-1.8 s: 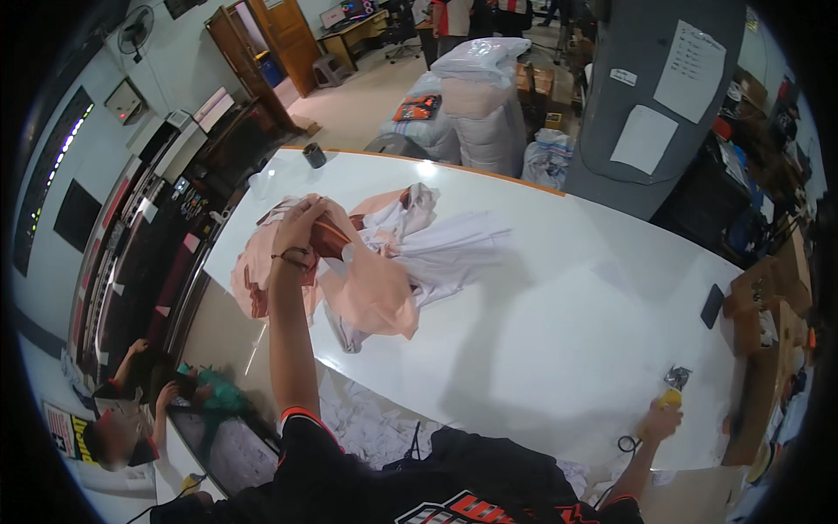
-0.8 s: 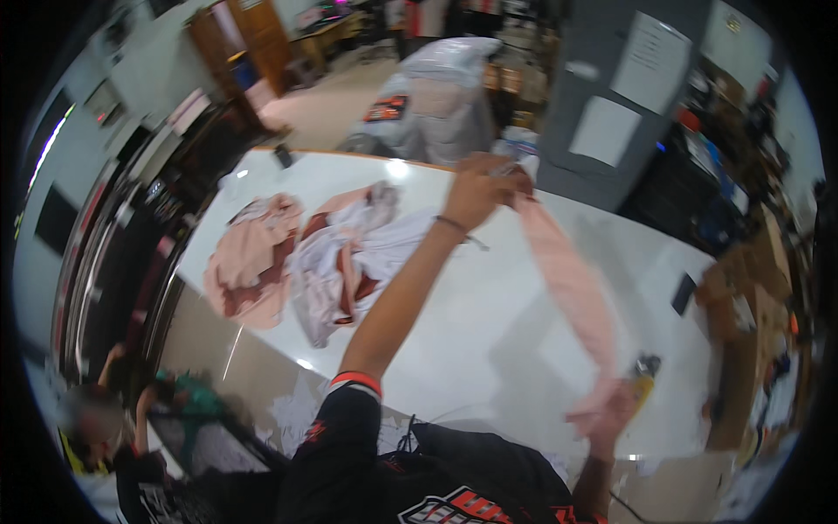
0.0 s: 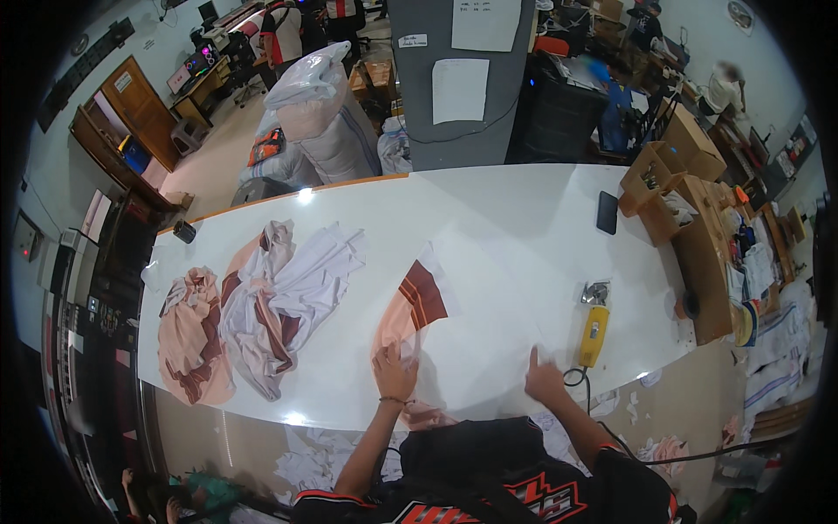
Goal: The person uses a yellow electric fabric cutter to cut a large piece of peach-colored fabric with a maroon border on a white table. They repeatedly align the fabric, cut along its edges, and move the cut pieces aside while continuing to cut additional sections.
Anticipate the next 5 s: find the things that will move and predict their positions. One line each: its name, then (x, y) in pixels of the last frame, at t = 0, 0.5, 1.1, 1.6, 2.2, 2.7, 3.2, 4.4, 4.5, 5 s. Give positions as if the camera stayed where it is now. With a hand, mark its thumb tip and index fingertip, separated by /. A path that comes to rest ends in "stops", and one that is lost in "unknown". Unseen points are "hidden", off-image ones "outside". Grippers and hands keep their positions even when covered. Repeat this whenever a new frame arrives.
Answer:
yellow electric fabric cutter: (594, 327) (594, 327) (594, 327) (594, 327) (594, 327) (595, 320) (576, 378) (548, 338) (546, 330) (535, 292)
small peach fabric panel with maroon border: (403, 327) (410, 323) (423, 357) (458, 279) (453, 317) (453, 309) (429, 328) stops
left hand: (418, 360)/(401, 342) (417, 338)/(413, 339) (424, 358)/(414, 345) (366, 287)/(371, 266) (380, 386)/(381, 376) (426, 370)/(406, 334) (390, 392)/(358, 361) stops
right hand: (531, 380)/(543, 353) (479, 344)/(480, 334) (455, 359)/(454, 359) (548, 237)/(543, 241) (562, 331)/(566, 325) (583, 321)/(594, 329) (569, 393)/(584, 379) (545, 362)/(562, 342) (544, 354)/(560, 335) (533, 317)/(549, 296)

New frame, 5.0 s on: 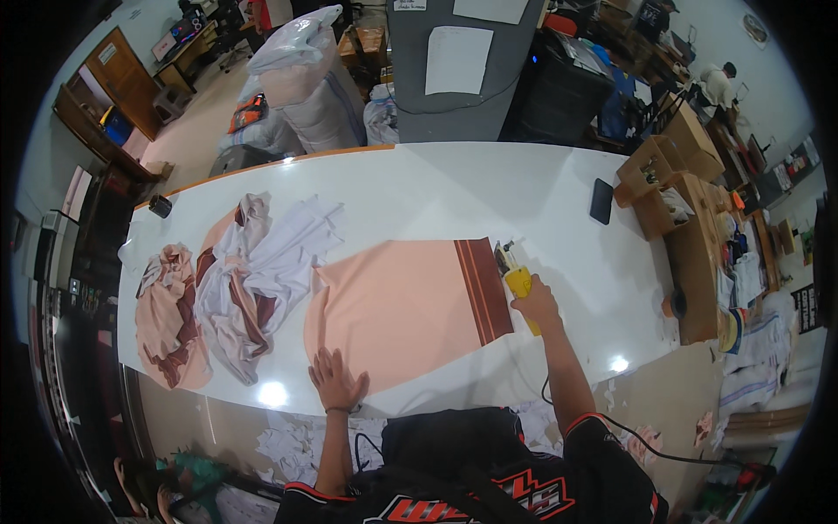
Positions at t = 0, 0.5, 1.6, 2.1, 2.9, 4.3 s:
yellow electric fabric cutter: (519, 280) (511, 244) (594, 315) stops
large white sheet with peach and maroon panels: (262, 286) (262, 286) (262, 286) (262, 286) (268, 281) (449, 354)
left hand: (364, 376)/(336, 351) (368, 371)/(337, 351) (254, 315)/(248, 311) (320, 329)/(311, 319) (266, 306)/(249, 308) (383, 370)/(394, 365)
right hand: (514, 305)/(532, 283) (513, 268)/(516, 259) (589, 309)/(590, 311) (544, 288)/(564, 272) (514, 396)/(522, 383) (651, 291)/(646, 272)

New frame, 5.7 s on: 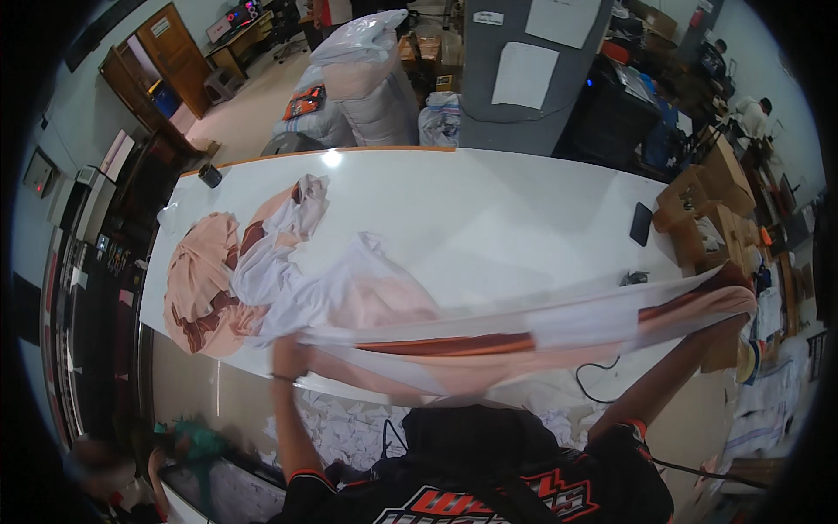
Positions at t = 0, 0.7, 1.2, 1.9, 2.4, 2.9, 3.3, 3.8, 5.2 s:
yellow electric fabric cutter: (635, 279) (635, 279) (635, 279) (635, 279) (635, 279) (635, 279) (635, 279) (635, 279) (694, 264)
large white sheet with peach and maroon panels: (484, 343) (352, 323) (468, 364) (394, 304) (386, 259) (413, 208) (421, 251) (419, 268) (438, 287)
left hand: (306, 347)/(303, 331) (288, 184)/(319, 142) (454, 349)/(468, 321) (117, 275)/(103, 263) (154, 163)/(161, 165) (91, 259)/(87, 229) (182, 330)/(182, 326) (343, 326)/(323, 310) (519, 201)/(508, 198)
right hand: (736, 292)/(734, 279) (521, 319)/(521, 273) (496, 349)/(494, 332) (674, 281)/(675, 253) (656, 190)/(657, 180) (718, 222)/(709, 207) (608, 340)/(604, 303) (551, 338)/(562, 313) (612, 313)/(622, 320)

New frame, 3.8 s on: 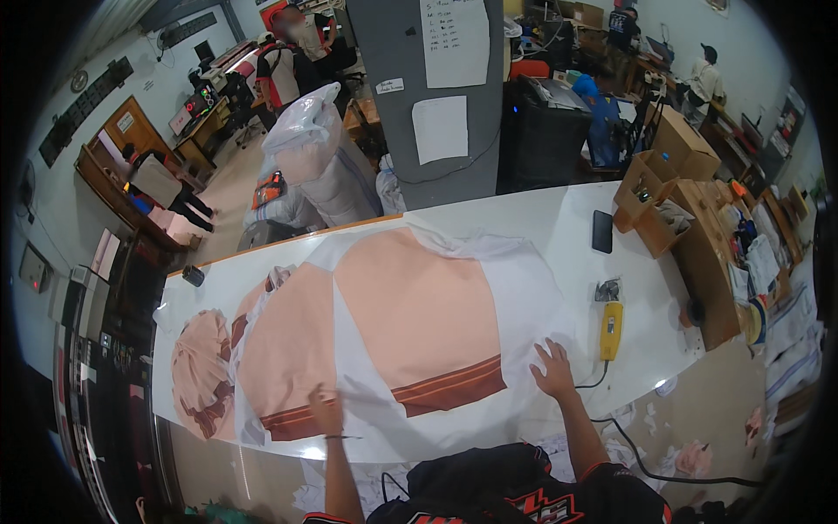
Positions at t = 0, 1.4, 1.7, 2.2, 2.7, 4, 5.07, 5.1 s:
yellow electric fabric cutter: (610, 324) (599, 319) (599, 316) (598, 316) (581, 370) (550, 450) (540, 417) (539, 416)
large white sheet with peach and maroon panels: (386, 334) (405, 349) (412, 330) (388, 321) (377, 343) (384, 361) stops
left hand: (328, 400)/(307, 389) (469, 246)/(458, 245) (497, 217)/(492, 203) (428, 387)/(412, 366) (388, 427)/(354, 413) (388, 444)/(370, 430) stops
right hand: (526, 370)/(531, 345) (586, 328)/(600, 330) (587, 326)/(599, 330) (583, 339)/(598, 336) (571, 395)/(585, 378) (543, 466)/(565, 450) (537, 434)/(557, 420) (537, 433)/(556, 419)

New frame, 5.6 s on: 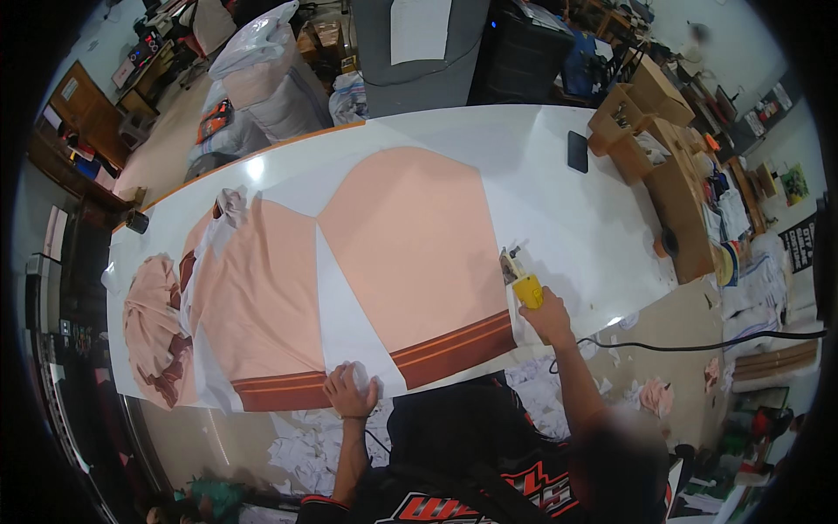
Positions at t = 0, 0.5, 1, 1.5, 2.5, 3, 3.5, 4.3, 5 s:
yellow electric fabric cutter: (525, 287) (518, 240) (507, 198) (492, 145) (585, 336) (568, 321) (571, 329) (572, 322) (540, 282)
large white sheet with peach and maroon panels: (360, 282) (360, 282) (360, 282) (360, 282) (360, 282) (360, 282) (358, 275) (384, 264) (389, 259)
left hand: (372, 379)/(351, 365) (372, 381)/(352, 367) (373, 383)/(352, 370) (370, 388)/(349, 374) (365, 381)/(346, 367) (414, 327)/(396, 298) (481, 257)/(463, 215) (507, 190)/(490, 166) (408, 374)/(385, 360)
right hand: (524, 309)/(540, 298) (515, 260)/(533, 250) (505, 217)/(521, 207) (486, 161)/(499, 156) (578, 347)/(581, 343) (563, 335)/(566, 331) (569, 340)/(567, 338) (575, 334)/(568, 333) (540, 302)/(549, 286)

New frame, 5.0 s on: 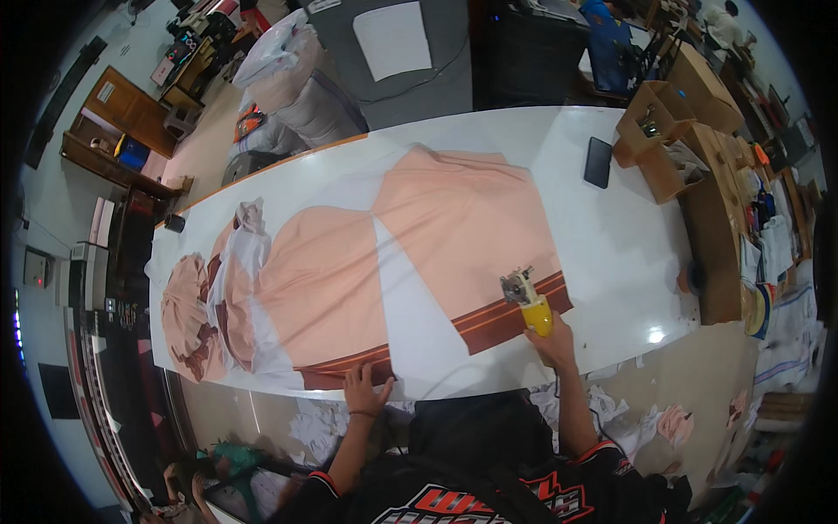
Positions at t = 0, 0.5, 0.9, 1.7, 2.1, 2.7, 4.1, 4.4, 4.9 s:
yellow electric fabric cutter: (533, 310) (552, 338) (526, 408) (515, 406) (518, 399) (518, 380) (481, 315) (463, 286) (430, 244)
large white sheet with peach and maroon panels: (393, 269) (400, 271) (414, 276) stops
left hand: (391, 381)/(371, 366) (395, 374)/(381, 353) (402, 379)/(380, 346) (397, 392)/(384, 364) (399, 393)/(385, 365) (397, 393)/(383, 368) stops
right hand: (528, 333)/(544, 315) (542, 359)/(560, 344) (516, 424)/(538, 413) (505, 424)/(529, 414) (509, 416)/(532, 404) (511, 401)/(534, 383) (480, 337)/(499, 313) (464, 311)/(483, 283) (431, 267)/(448, 244)

